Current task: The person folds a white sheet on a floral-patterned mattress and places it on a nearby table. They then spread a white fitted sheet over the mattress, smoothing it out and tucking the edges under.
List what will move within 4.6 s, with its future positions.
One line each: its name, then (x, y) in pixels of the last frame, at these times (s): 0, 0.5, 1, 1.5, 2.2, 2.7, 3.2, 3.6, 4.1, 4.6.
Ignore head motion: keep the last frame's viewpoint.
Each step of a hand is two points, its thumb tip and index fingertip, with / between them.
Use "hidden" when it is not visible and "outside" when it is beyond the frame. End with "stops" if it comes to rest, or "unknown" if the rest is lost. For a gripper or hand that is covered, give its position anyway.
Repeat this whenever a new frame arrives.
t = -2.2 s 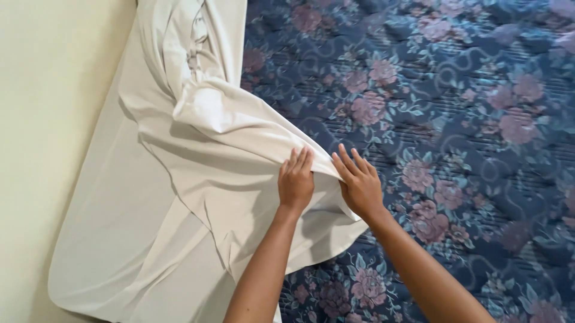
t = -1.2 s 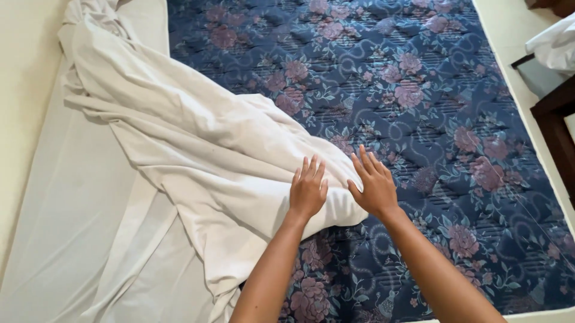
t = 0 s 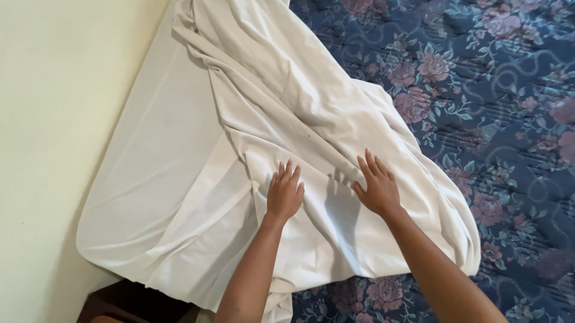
left hand: (302, 184)/(298, 166) (307, 167)/(304, 148) (307, 162)/(310, 144) (308, 163)/(312, 144) (308, 162)/(311, 144) (309, 161)/(311, 143) (310, 155)/(318, 135) (309, 154)/(316, 148) (324, 144)/(325, 143) (387, 163)/(394, 156)
right hand: (355, 185)/(359, 156) (324, 161)/(325, 144) (314, 147)/(314, 142) (316, 146)/(318, 146) (320, 152)/(322, 150) (318, 171)/(316, 163) (331, 162)/(339, 139) (329, 164)/(331, 152) (344, 162)/(342, 146) (434, 187)/(444, 170)

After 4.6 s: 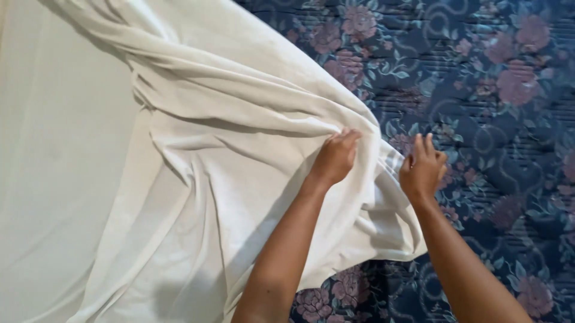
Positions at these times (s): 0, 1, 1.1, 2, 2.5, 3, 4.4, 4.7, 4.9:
white bed sheet: (247, 135) (251, 130) (249, 127) (235, 112) (235, 113) (239, 112) (240, 145) (253, 148) (250, 150)
left hand: (354, 144)/(359, 133) (320, 137)/(321, 133) (317, 135)/(319, 134) (326, 124)/(329, 117) (327, 174)/(329, 138) (319, 156)/(328, 145) (317, 222)/(297, 190) stops
right hand: (410, 157)/(417, 135) (359, 160)/(360, 147) (359, 160)/(359, 149) (373, 153)/(379, 145) (343, 172)/(358, 153) (358, 163)/(358, 154) (337, 215)/(322, 178) (334, 204)/(319, 169) (337, 194)/(317, 171)

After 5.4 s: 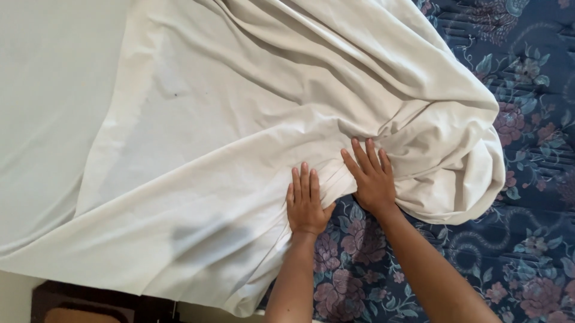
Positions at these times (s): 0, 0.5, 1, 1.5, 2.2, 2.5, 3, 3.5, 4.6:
white bed sheet: (270, 117) (262, 123) (257, 123) (258, 121) (262, 123) (267, 133) (259, 149) (255, 141) (195, 159)
left hand: (334, 202)/(313, 170) (333, 196)/(309, 166) (330, 195)/(306, 165) (330, 196)/(306, 165) (312, 194)/(304, 162) (301, 199)/(304, 179) (300, 244)/(302, 224) (311, 260)/(310, 238) outside
right hand: (362, 177)/(344, 149) (359, 165)/(340, 141) (351, 163)/(337, 141) (352, 165)/(338, 142) (350, 176)/(334, 148) (351, 191)/(332, 166) (352, 227)/(327, 205) (357, 244)/(334, 219) outside/(506, 294)

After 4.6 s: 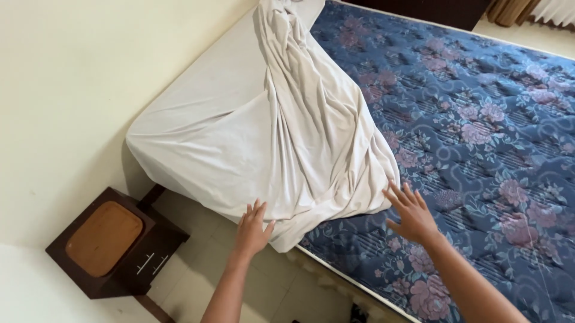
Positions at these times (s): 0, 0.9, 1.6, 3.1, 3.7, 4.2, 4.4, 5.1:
white bed sheet: (279, 135) (279, 135) (279, 135) (273, 140) (282, 130) (290, 129) (291, 129) (271, 140)
left hand: (273, 222)/(264, 202) (330, 200)/(318, 184) (332, 198)/(314, 182) (328, 192)/(320, 181) (351, 191)/(346, 178) (360, 195)/(356, 182) (368, 198)/(351, 183) (309, 211)/(297, 185)
right hand: (386, 222)/(381, 188) (410, 192)/(397, 160) (376, 198)/(357, 170) (332, 181)/(322, 172) (359, 179)/(348, 170) (372, 183)/(360, 174) (379, 195)/(359, 174) (309, 214)/(305, 186)

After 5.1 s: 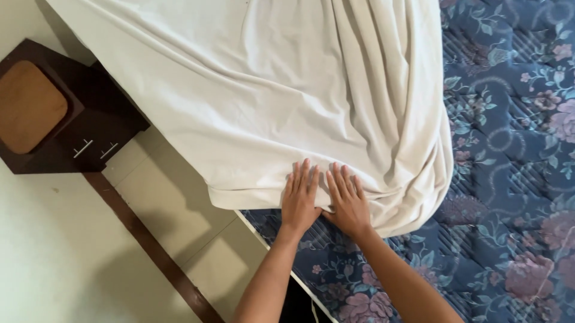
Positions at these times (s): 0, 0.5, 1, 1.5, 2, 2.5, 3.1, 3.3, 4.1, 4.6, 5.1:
white bed sheet: (296, 99) (298, 100) (300, 98) (298, 101) (301, 110) (309, 125) (311, 126) (310, 122) (302, 124) (276, 27) (276, 27)
left hand: (321, 206)/(317, 166) (308, 170)/(310, 145) (308, 163)/(309, 140) (289, 189)/(290, 177) (280, 218)/(280, 199) (281, 231)/(282, 206) (283, 220)/(282, 205) (283, 224)/(281, 209) (305, 269)/(303, 252) outside/(293, 320) outside
right hand: (320, 210)/(329, 171) (333, 178)/(328, 145) (334, 174)/(327, 151) (316, 192)/(306, 179) (314, 218)/(297, 202) (303, 229)/(298, 197) (310, 217)/(299, 200) (311, 218)/(303, 204) (335, 267)/(322, 246) (410, 322)/(402, 299) outside

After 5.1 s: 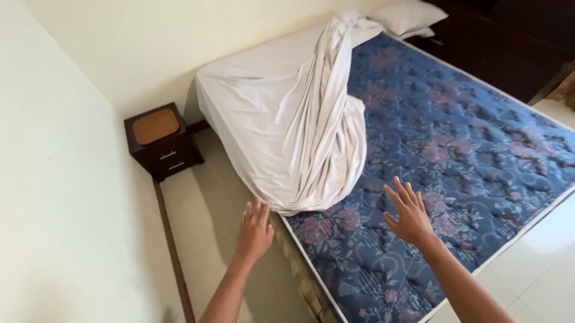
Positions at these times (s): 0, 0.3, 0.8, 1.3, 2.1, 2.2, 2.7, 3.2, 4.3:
left hand: (270, 227)/(266, 202) (303, 242)/(301, 214) (380, 253)/(380, 223) (441, 234)/(444, 205) outside outside outside outside outside
right hand: (386, 215)/(386, 185) (449, 245)/(458, 211) (533, 266)/(545, 233) outside outside outside outside outside outside

